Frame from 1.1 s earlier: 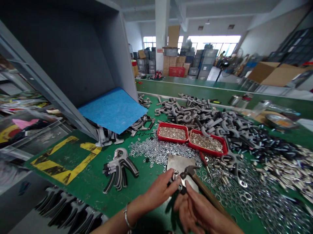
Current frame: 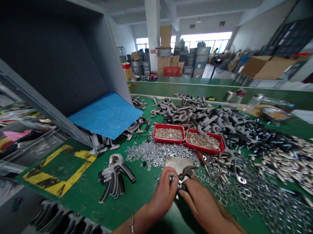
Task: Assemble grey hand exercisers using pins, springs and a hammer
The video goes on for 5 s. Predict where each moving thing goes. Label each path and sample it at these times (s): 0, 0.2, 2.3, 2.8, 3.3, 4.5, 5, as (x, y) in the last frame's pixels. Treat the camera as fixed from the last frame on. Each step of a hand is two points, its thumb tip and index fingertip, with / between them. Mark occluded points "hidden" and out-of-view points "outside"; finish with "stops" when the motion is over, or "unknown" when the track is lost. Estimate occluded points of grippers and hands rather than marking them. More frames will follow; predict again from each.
wooden-handled hammer: (197, 180) (197, 180) hidden hidden (211, 175) (209, 171) (209, 171)
grey exerciser handle with spring: (174, 182) (178, 184) (172, 170) (178, 171) (179, 174) (178, 171) (178, 167)
black adjustment knob screw: (183, 187) (182, 190) (178, 179) (179, 179) (179, 180) hidden hidden
left hand: (173, 180)/(176, 181) (177, 181)/(180, 180) (197, 135)/(196, 133) (177, 163)/(178, 165) (182, 169)/(181, 166) (175, 172)/(178, 157) unknown
right hand: (179, 192)/(180, 196) (186, 193)/(185, 204) unknown

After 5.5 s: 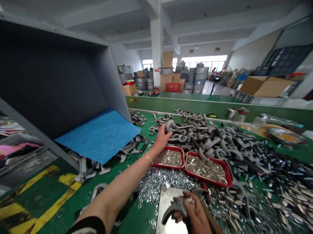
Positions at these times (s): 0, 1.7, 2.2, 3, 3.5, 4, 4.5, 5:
grey exerciser handle with spring: (174, 209) hidden outside outside outside outside outside outside
grey hooked exerciser handle: (169, 127) outside (176, 212) (176, 212) (176, 212) (176, 212) (173, 212) (176, 213)
left hand: (172, 135)/(171, 131) outside (186, 182)/(183, 180) (198, 166)/(199, 167) (184, 184)/(185, 181) (187, 173)/(188, 171) (168, 206)/(166, 208) (175, 213)/(173, 214)

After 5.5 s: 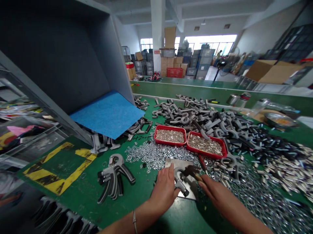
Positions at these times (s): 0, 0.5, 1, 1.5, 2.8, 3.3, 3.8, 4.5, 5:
wooden-handled hammer: (198, 177) (213, 184) hidden hidden (225, 196) stops
grey exerciser handle with spring: (179, 186) (171, 184) (166, 174) (171, 171) (168, 182) (168, 184) (169, 184) (169, 184) (169, 187)
grey hooked exerciser handle: (178, 174) (179, 172) (178, 179) (178, 179) (179, 185) (180, 183) stops
red-handled screwdriver: (202, 163) (202, 163) (201, 160) (204, 161) (185, 164) (190, 151) (184, 164) stops
black adjustment knob screw: (186, 193) (188, 176) hidden hidden hidden hidden (162, 173) hidden hidden
left hand: (177, 188)/(173, 164) (181, 180)/(176, 162) (167, 175)/(169, 165) (174, 178)/(173, 179) (172, 180)/(170, 171) (173, 180)/(171, 171) unknown
right hand: (197, 183)/(195, 185) (215, 186)/(213, 195) (202, 166)/(206, 168) (198, 164)/(199, 165) (178, 165)/(180, 167) (186, 158)/(185, 164) (181, 140)/(182, 142) (172, 133)/(173, 131) (186, 168)/(186, 170)

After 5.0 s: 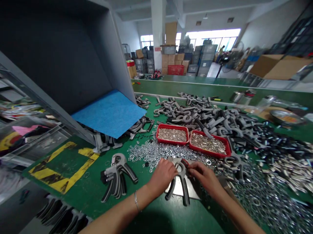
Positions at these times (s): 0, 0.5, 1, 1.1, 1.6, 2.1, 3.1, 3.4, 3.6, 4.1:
wooden-handled hammer: (230, 191) (230, 191) (230, 191) (230, 191) (230, 191) (231, 188) (209, 174) (207, 178) (207, 178) (206, 174)
left hand: (179, 173)/(176, 173) (178, 174)/(177, 174) (173, 164)/(175, 162) (172, 153)/(174, 153) (172, 133)/(170, 130) (170, 132)/(169, 129) (178, 158)/(179, 162) (180, 159)/(179, 162) (180, 160)/(179, 162) (177, 164)/(177, 160)
right hand: (190, 168)/(190, 169) (183, 173)/(183, 176) (179, 174)/(177, 175) (178, 175)/(177, 175) (186, 176)/(180, 173) (233, 200)/(238, 201) (208, 181)/(206, 188) (207, 186)/(205, 194) (207, 185)/(207, 195) (207, 180)/(207, 187)

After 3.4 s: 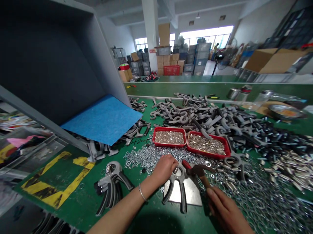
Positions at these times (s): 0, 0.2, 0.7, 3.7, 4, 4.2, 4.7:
wooden-handled hammer: (206, 182) (206, 183) (205, 178) (222, 200) stops
grey slotted exerciser handle: hidden hidden hidden (139, 128) (142, 127) (127, 126) (134, 171)
left hand: (178, 163)/(177, 167) (178, 164)/(177, 166) (174, 169)/(175, 164) (141, 138)/(144, 134) (141, 136)/(142, 137) (136, 126)/(131, 125) (144, 172)/(144, 164)
right hand: (207, 191)/(206, 200) (207, 190)/(207, 201) (206, 186)/(206, 193) unknown

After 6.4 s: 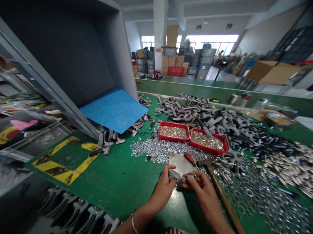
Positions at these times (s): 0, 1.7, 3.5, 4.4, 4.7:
grey slotted exerciser handle: (176, 177) (179, 181) (188, 177) (182, 180) (182, 179)
steel coil spring: (188, 177) (176, 172) (181, 158) (180, 167) (180, 167)
left hand: (175, 181)/(175, 169) (182, 176)/(184, 180) (185, 159)/(185, 163) (185, 172)/(185, 173) (182, 171)/(183, 173)
right hand: (189, 176)/(190, 175) (228, 208)/(225, 213) (259, 148)/(260, 155) (195, 187)/(192, 185) (192, 183)/(189, 183)

